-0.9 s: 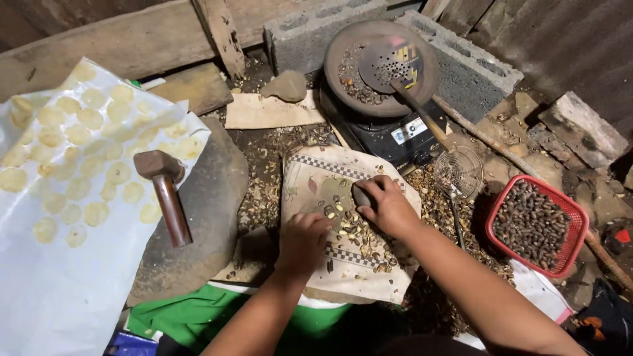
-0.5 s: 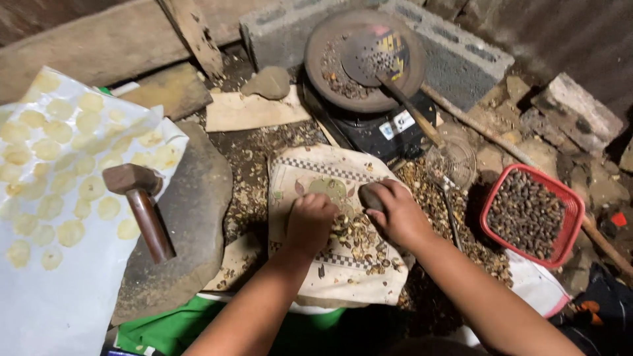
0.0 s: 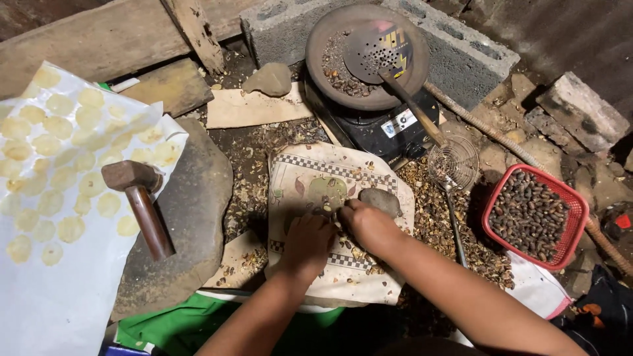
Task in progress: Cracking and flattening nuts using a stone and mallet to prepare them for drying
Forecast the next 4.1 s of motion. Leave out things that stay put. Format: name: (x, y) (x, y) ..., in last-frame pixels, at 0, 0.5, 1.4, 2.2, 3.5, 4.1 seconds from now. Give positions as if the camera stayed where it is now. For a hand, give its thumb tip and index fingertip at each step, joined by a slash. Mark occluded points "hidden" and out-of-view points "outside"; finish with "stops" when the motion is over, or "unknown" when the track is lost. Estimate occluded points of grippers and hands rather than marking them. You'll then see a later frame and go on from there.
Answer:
left hand: (333, 237)/(332, 233) (337, 229)/(339, 226) (356, 246)/(350, 236) (353, 258)/(353, 253) (310, 234)/(315, 240) (289, 234)/(291, 238)
right hand: (345, 221)/(346, 219) (364, 240)/(364, 234) (361, 236)/(357, 242) (358, 249)/(350, 254) (344, 252)/(345, 249) (336, 214)/(335, 206)

